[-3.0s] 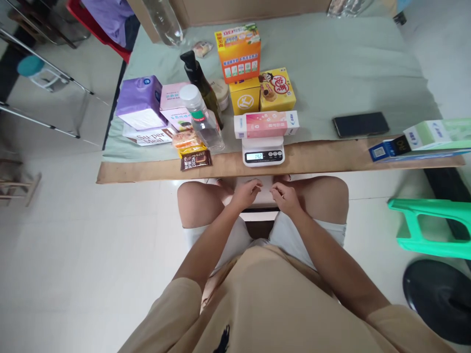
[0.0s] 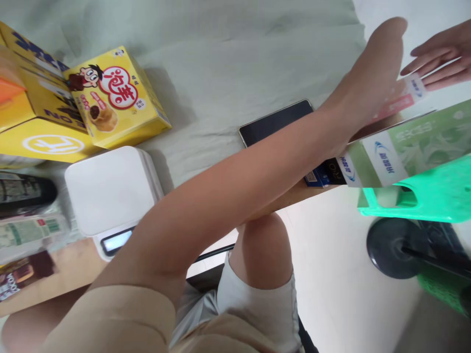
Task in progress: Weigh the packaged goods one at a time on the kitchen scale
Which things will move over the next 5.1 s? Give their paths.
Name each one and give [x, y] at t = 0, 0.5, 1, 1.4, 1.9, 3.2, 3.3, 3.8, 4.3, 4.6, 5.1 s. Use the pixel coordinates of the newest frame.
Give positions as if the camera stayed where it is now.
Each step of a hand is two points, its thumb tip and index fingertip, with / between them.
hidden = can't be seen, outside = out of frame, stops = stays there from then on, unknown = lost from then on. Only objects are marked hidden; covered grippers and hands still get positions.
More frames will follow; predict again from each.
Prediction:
brown cocoa snack packet: [26, 274] [26, 274] [26, 274] [29, 286] [25, 311] [72, 220] [72, 220] [72, 220] [72, 220] [82, 216] [88, 213]

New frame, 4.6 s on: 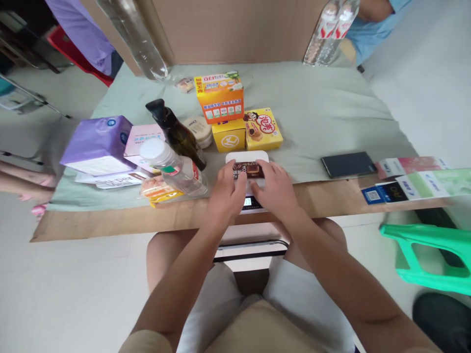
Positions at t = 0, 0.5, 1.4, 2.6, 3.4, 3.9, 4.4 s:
brown cocoa snack packet: [248, 171] [252, 170] [357, 194] [359, 199] stops
pastry in clear wrapper: [156, 186] [156, 186] [156, 186] [156, 186] [159, 189] [142, 195] [192, 226]
right hand: [252, 180]/[255, 162] [255, 185]/[259, 166] [354, 202]/[364, 199] [324, 213]/[326, 197] [151, 229]/[156, 204] [121, 241]/[139, 211] [196, 300]/[197, 253]

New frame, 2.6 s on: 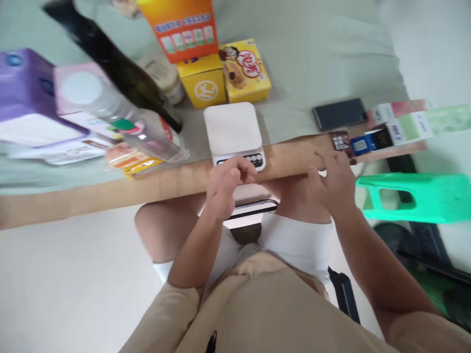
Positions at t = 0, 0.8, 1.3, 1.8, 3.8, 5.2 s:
pastry in clear wrapper: [127, 155] [127, 156] [105, 164] [172, 190] [231, 127] [361, 147]
right hand: [309, 167]/[312, 151] [126, 203]/[124, 175] [90, 219]/[104, 185] [186, 258]/[180, 218] [273, 158]/[267, 149] [361, 166]/[360, 149]

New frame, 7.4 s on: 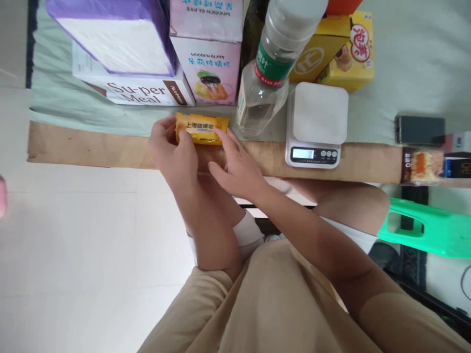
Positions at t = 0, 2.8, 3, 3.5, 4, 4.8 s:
yellow soap packet: [202, 128] [333, 114] [333, 114] [333, 114] [333, 114] [337, 108]
left hand: [182, 127]/[178, 119] [263, 142]/[259, 159] [267, 143]/[264, 160] [270, 145]/[265, 161] [272, 142]/[267, 159] [330, 123]/[318, 107]

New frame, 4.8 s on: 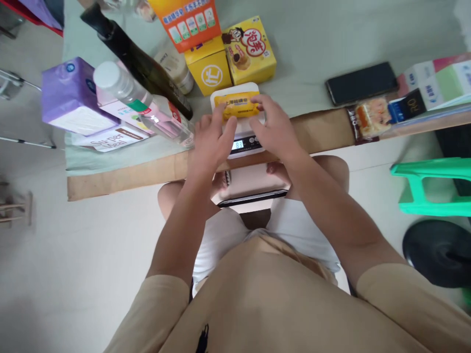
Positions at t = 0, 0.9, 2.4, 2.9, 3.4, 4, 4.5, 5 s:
yellow soap packet: [237, 105] [393, 112] [389, 114] stops
clear bottle with green label: [146, 108] [146, 108] [154, 112] [149, 118] [222, 66] [235, 65] [236, 57] [236, 57]
left hand: [232, 119]/[225, 110] [416, 102]/[402, 95] [143, 138]/[150, 122] unknown
right hand: [250, 121]/[248, 102] [362, 149]/[393, 119] [177, 149]/[175, 120] [175, 153]/[169, 109] [238, 101]/[222, 72] [255, 98]/[245, 74] [293, 107]/[278, 123] [289, 106]/[275, 124]

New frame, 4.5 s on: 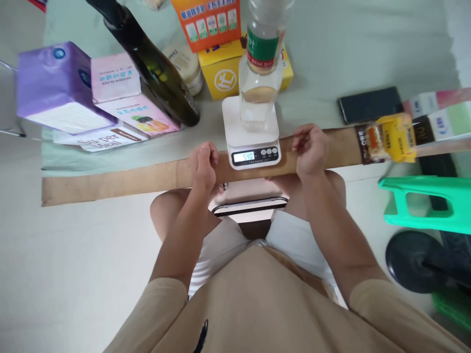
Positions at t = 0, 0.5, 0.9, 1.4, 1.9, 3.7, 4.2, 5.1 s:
left hand: [207, 141]/[213, 163] [208, 140]/[215, 161] [210, 139]/[217, 160] [202, 135]/[223, 149] unknown
right hand: [315, 125]/[294, 137] [311, 123]/[291, 138] [309, 126]/[290, 139] [305, 126]/[288, 137] [247, 98]/[268, 44] unknown

